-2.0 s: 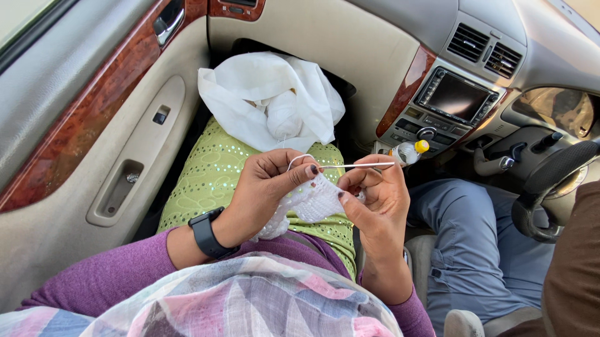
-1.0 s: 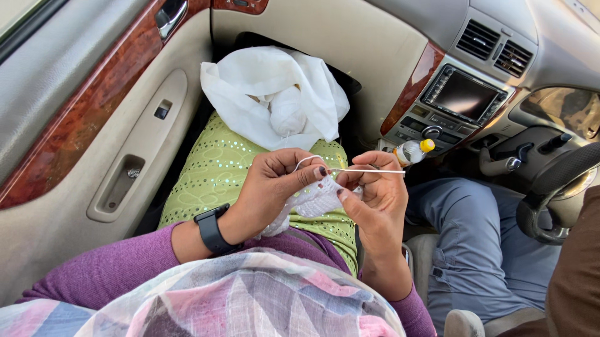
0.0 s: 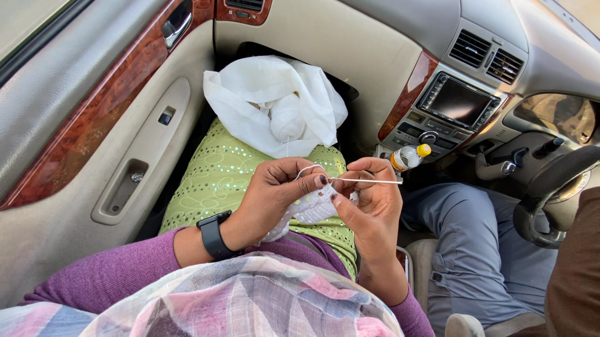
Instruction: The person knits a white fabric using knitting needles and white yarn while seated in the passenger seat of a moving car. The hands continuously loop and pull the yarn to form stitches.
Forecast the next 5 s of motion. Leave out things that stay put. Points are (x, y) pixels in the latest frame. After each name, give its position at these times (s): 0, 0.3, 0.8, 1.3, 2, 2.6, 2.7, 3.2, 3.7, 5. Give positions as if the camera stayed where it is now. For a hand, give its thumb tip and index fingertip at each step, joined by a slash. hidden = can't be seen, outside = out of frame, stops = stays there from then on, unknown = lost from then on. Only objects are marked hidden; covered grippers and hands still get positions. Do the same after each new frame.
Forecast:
thin metal crochet hook: (366, 181) (367, 182) (367, 185) (369, 187) (360, 181) (368, 175) (370, 175) (369, 181) (370, 175) (379, 170)
left hand: (328, 176)/(325, 180) (328, 177)/(326, 180) (329, 179)/(325, 184) (331, 180)/(328, 186) (326, 174)/(325, 175) (318, 182)/(320, 138) (319, 192)/(320, 134) (331, 192)/(317, 128) (321, 183)/(320, 140) (316, 190)/(317, 141)
right hand: (331, 196)/(354, 168) (329, 194)/(352, 165) (327, 193)/(350, 168) (328, 190)/(350, 167) (342, 179)/(345, 179) (358, 171)/(361, 173) (359, 171)/(363, 174) (352, 176)/(362, 181) (356, 171)/(367, 175) (378, 169)/(379, 168)

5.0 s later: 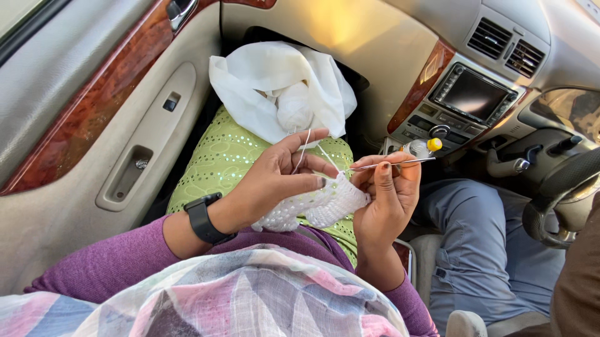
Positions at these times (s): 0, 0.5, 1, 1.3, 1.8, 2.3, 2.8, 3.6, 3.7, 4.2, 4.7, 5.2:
white crocheted fabric: (318, 202) (311, 196) (307, 194) (307, 195) (304, 194) (309, 192) (310, 197) (312, 204) stops
left hand: (325, 182)/(326, 132) (288, 173)/(318, 125) (285, 165)/(319, 126) (271, 166)/(316, 126) (269, 164)/(314, 124) (273, 162)/(317, 118) (297, 158)/(328, 122) (326, 187)/(323, 129) (329, 195)/(325, 130) (328, 191)/(324, 129) (330, 190)/(326, 130) (332, 191)/(329, 132)
right hand: (389, 163)/(390, 161) (394, 159)/(394, 159) (395, 160)/(395, 156) (395, 160)/(397, 157) (392, 158)/(393, 156) (395, 159)/(396, 155) (385, 159)/(387, 156) (379, 162)/(382, 162) (379, 165)/(383, 166) (374, 168)/(377, 169) stops

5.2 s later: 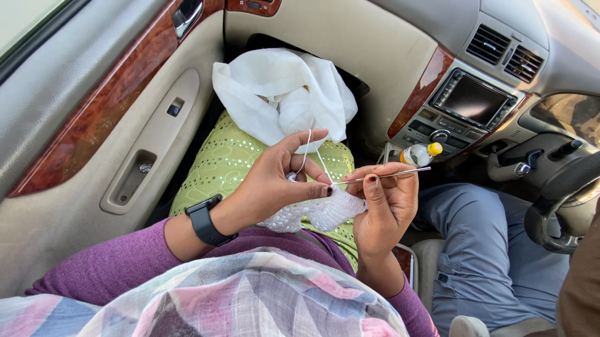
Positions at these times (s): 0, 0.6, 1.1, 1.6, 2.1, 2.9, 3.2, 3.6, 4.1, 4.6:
thin metal crochet hook: (382, 176) (357, 177) (355, 176) (357, 174) (367, 173) (339, 156) (341, 161) (344, 164) (348, 168) (350, 171)
white crocheted fabric: (316, 209) (312, 208) (311, 208) (315, 210) (323, 209) (304, 195) (302, 196) (303, 196) stops
left hand: (332, 193)/(329, 135) (306, 152)/(322, 125) (315, 151)/(307, 100) (329, 195)/(334, 120) (330, 186)/(334, 164) (309, 154)/(307, 155) (312, 160)/(308, 160) (314, 163)/(310, 162) (318, 166)/(314, 164) (320, 168)/(316, 168)
right hand: (373, 173)/(378, 174) (351, 175)/(359, 177) (350, 176)/(358, 175) (352, 172)/(359, 171) (352, 171)/(361, 174) (350, 199)/(354, 167) (340, 201)/(351, 168) (338, 199)/(350, 166) (334, 195)/(348, 165) (333, 196)/(346, 163)

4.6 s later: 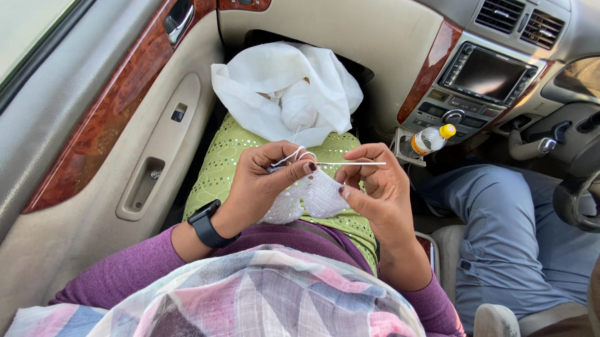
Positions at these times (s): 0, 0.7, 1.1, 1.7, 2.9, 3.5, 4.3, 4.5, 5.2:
thin metal crochet hook: (351, 164) (355, 171) (356, 174) (359, 176) (362, 181) (361, 172) (361, 183) (357, 193) (380, 167)
white crocheted fabric: (307, 198) (308, 199) (307, 201) (308, 202) (308, 203) (307, 201) (322, 207) (317, 202) (328, 207)
left hand: (320, 164)/(315, 164) (322, 170)/(319, 169) (322, 172)/(318, 170) (325, 174)/(322, 173) (330, 177)/(327, 178) (326, 170)/(325, 169) (339, 184)/(331, 122) (338, 177)/(324, 118) (341, 179)/(342, 133)
right hand: (335, 191)/(347, 156) (336, 192)/(346, 159) (334, 192)/(344, 160) (332, 190)/(342, 158) (330, 188)/(341, 158) (338, 172)/(345, 168) (358, 185)/(370, 189) (348, 186)/(356, 188) (388, 167)/(386, 165)

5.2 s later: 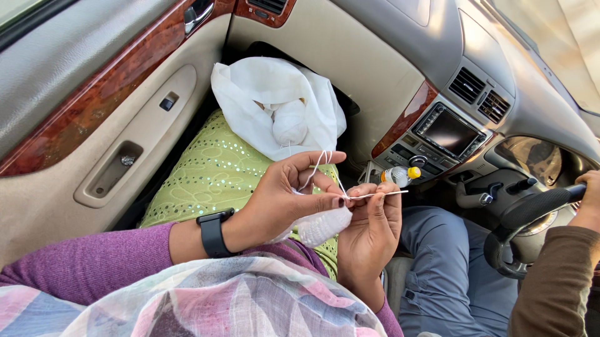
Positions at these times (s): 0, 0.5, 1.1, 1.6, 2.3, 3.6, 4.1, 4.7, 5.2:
thin metal crochet hook: (371, 195) (387, 207) (366, 212) (380, 192) (354, 232) (361, 211) (371, 212) (381, 215) (389, 199)
left hand: (340, 199)/(343, 158) (348, 200)/(350, 159) (346, 196)/(350, 156) (320, 205)/(339, 158) (339, 203)/(349, 167) (343, 206)/(349, 157) (340, 203)/(348, 159) (334, 195)/(346, 169) (337, 196)/(328, 134)
right hand: (379, 196)/(377, 194) (379, 205)/(389, 209) (355, 202)/(365, 212) (374, 188)/(379, 192) (340, 212)/(351, 225) (350, 206)/(362, 219) (364, 199)/(373, 207) (370, 207)/(378, 208) (387, 199)/(390, 200)

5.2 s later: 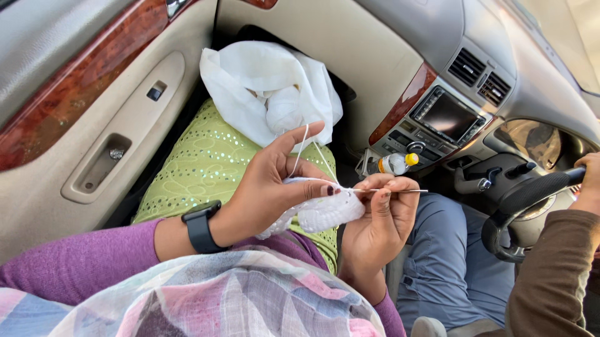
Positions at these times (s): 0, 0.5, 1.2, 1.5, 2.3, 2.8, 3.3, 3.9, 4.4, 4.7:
thin metal crochet hook: (385, 190) (373, 201) (386, 199) (368, 199) (357, 222) (374, 208) (388, 187) (380, 190) (363, 205) (391, 189)
left hand: (332, 190)/(322, 126) (339, 201)/(340, 147) (341, 195)/(343, 150) (338, 193)/(343, 147) (344, 206)/(349, 135) (338, 204)/(347, 147) (340, 187)/(338, 148) (343, 194)/(346, 148) (340, 188)/(344, 142) (342, 186)/(344, 145)
right hand: (383, 190)/(387, 192) (364, 197)/(381, 206) (381, 199)/(391, 201) (357, 188)/(371, 197) (349, 202)/(353, 215) (362, 194)/(372, 202) (384, 188)/(388, 188) (375, 191)/(385, 192) (352, 188)/(359, 197) (387, 189)/(390, 187)

